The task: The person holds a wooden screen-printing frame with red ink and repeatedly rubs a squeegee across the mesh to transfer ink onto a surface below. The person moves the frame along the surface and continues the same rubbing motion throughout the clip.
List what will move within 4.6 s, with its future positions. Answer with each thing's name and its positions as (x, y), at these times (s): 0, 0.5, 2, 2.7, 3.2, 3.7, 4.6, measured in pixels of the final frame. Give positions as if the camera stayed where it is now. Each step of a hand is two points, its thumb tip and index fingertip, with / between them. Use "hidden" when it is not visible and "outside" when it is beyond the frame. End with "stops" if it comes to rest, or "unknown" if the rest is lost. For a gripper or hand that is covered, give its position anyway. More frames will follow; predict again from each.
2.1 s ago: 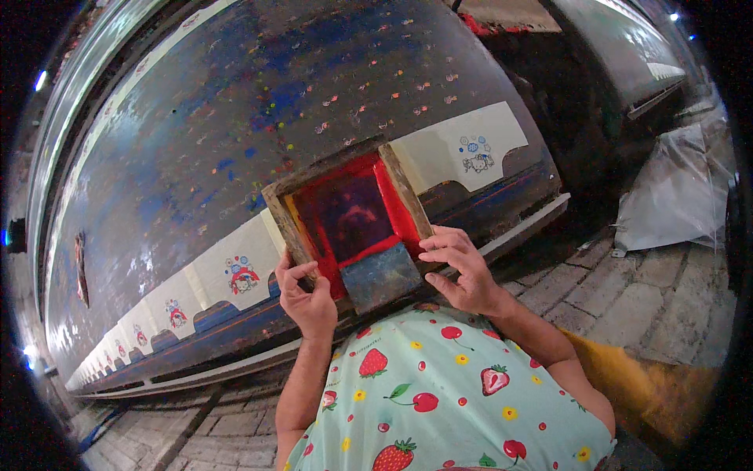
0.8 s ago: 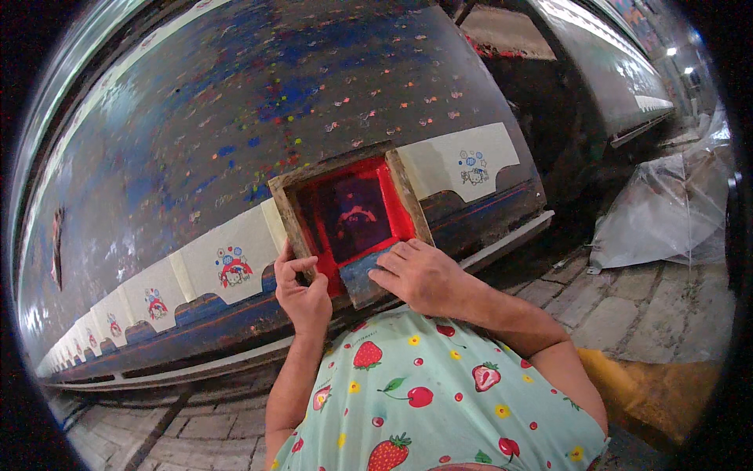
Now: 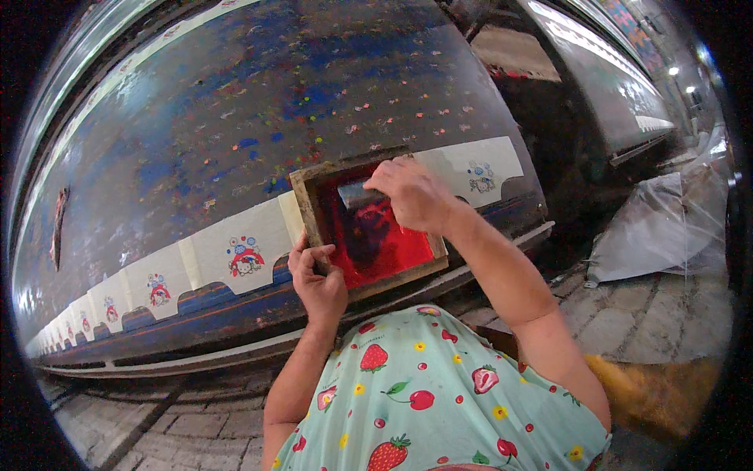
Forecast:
wooden screen-printing frame: (368, 224) (366, 223) (473, 186) (465, 190) stops
blue-grey flat squeegee: (362, 192) (381, 269) (498, 231) (478, 236) (473, 213) (441, 172) (438, 247)
left hand: (328, 270)/(330, 253) (327, 269)/(328, 251) (438, 232)/(441, 221) (438, 229)/(441, 219) (439, 223)/(437, 211) (432, 219)/(431, 205) (435, 221)/(437, 202)
right hand: (391, 195)/(371, 187) (400, 280)/(383, 265) (523, 238)/(526, 220) (507, 243)/(499, 228) (511, 201)/(497, 197) (491, 167)/(476, 159) (499, 249)/(495, 229)

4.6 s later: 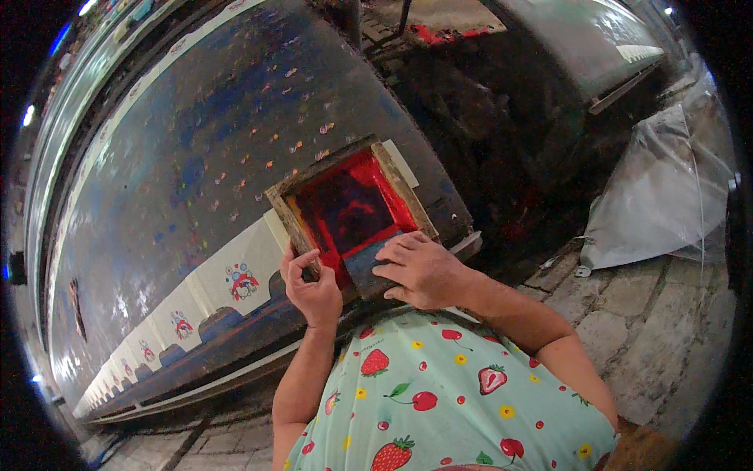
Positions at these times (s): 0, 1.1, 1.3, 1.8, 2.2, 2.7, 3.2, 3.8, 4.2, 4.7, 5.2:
wooden screen-printing frame: (351, 220) (231, 260) (257, 248) (291, 205) (338, 173) (391, 131) (450, 105) (483, 75) (486, 58) (502, 46) (510, 45)
blue-grey flat squeegee: (376, 266) (266, 291) stops
left hand: (320, 266)/(312, 250) (234, 324)/(200, 319) (267, 320)/(230, 320) (293, 273)/(246, 270) (329, 233)/(285, 222) (388, 187)/(344, 169) (447, 139)/(409, 114) (476, 95)/(450, 68) (480, 72)/(454, 49) (497, 56)/(469, 33) (520, 66)/(490, 44)
right hand: (391, 288)/(377, 269) (501, 183)/(497, 169) (528, 171)/(525, 160) (510, 239)/(505, 236) (524, 237)/(523, 234) (549, 224)/(550, 223) (566, 191)/(568, 194) (591, 178)/(589, 180) (607, 110)/(607, 103) (587, 112)/(585, 109) (589, 114)/(584, 114)

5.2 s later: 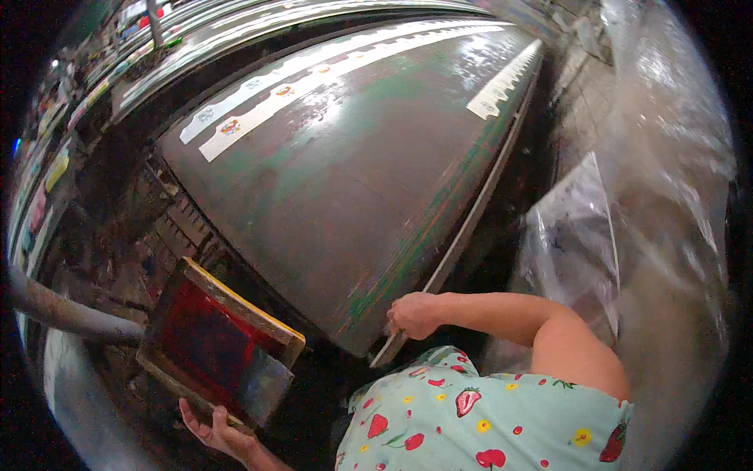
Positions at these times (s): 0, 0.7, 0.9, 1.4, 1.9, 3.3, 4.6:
wooden screen-printing frame: (219, 349) (341, 250) (356, 225) (396, 183) (427, 165) (449, 134) (483, 105)
left hand: (218, 411)/(181, 396) (367, 302)/(310, 299) (373, 271)/(322, 266) (400, 217)/(361, 204) (428, 206)/(399, 198) (443, 160)/(432, 149) (487, 120)/(481, 111)
right hand: (406, 332)/(400, 331) (452, 208)/(446, 205) (449, 203)/(443, 199) (449, 163)/(433, 157) (465, 156)/(446, 148) (482, 137)/(469, 127) (506, 110)/(495, 103)

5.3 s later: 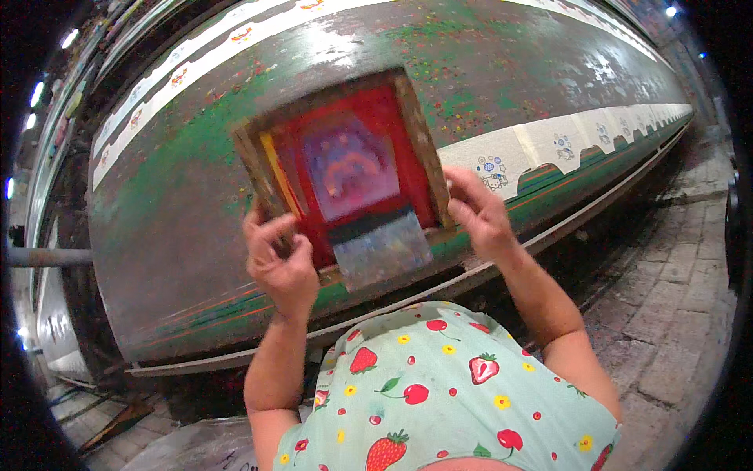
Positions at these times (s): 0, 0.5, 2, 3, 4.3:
wooden screen-printing frame: (351, 179) (378, 224) (383, 230) (379, 225) (376, 227)
blue-grey flat squeegee: (381, 251) (381, 251) (395, 266) (363, 202) (402, 272)
left hand: (295, 233)/(290, 216) (338, 267)/(334, 256) (346, 272)/(343, 261) (317, 233)/(301, 211) (337, 259)/(329, 235)
right hand: (449, 206)/(439, 171) (451, 245)/(444, 216) (421, 289)/(406, 272) (391, 194)/(370, 191) (431, 282)/(430, 260)

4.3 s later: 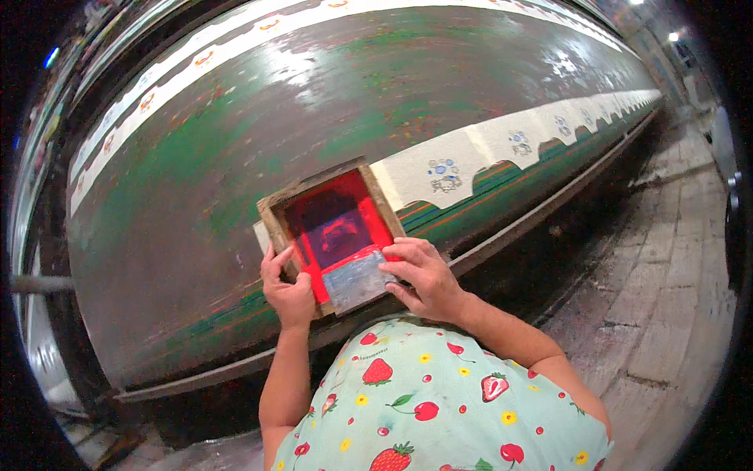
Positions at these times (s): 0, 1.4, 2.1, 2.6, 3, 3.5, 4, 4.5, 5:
wooden screen-printing frame: (334, 239) (443, 186) (436, 189) (443, 188) (442, 189) (438, 190) (456, 178) (514, 152) (517, 152)
blue-grey flat squeegee: (358, 279) (473, 221) (462, 223) (444, 183) (425, 158) (453, 230) (523, 194) stops
left hand: (299, 273)/(289, 249) (394, 224)/(390, 211) (402, 220)/(401, 212) (409, 218)/(409, 212) (409, 221)/(410, 215) (408, 224)/(408, 215) (413, 218)/(414, 207) (486, 181)/(488, 170) (485, 181)/(485, 171)
right hand: (389, 288)/(384, 266) (508, 230)/(507, 210) (479, 237)/(468, 226) (470, 176)/(455, 173) (452, 152)/(436, 147) (477, 235)/(465, 223) (509, 214)/(511, 193) (556, 189)/(557, 171) (560, 190)/(560, 173)

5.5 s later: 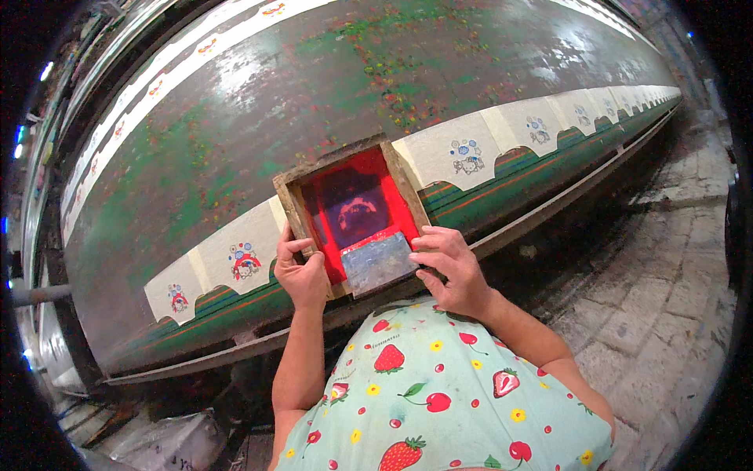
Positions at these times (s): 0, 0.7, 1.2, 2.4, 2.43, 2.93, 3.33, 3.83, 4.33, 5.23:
wooden screen-printing frame: (356, 217) (358, 218) (361, 218) (357, 220) (358, 219) (425, 181) (464, 167) (465, 168) (457, 171) (468, 168)
blue-grey flat squeegee: (379, 263) (381, 261) (365, 189) (380, 267) (378, 268) (424, 239) (424, 239) (424, 239) (434, 239) (439, 150)
left hand: (316, 252)/(310, 243) (320, 253)/(315, 242) (317, 244)/(305, 225) (321, 259)/(310, 235) (320, 258)/(310, 235) (384, 226)/(383, 210) (422, 208)/(422, 194) (421, 209)/(419, 197) (424, 210)/(425, 197) (427, 198)/(428, 183)
right hand: (420, 275)/(415, 258) (391, 275)/(380, 263) (376, 185)/(353, 182) (392, 293)/(379, 275) (396, 287)/(385, 268) (484, 234)/(488, 211) (522, 220)/(523, 197) (522, 225)/(523, 201) (502, 224)/(491, 211) (489, 140)/(469, 133)

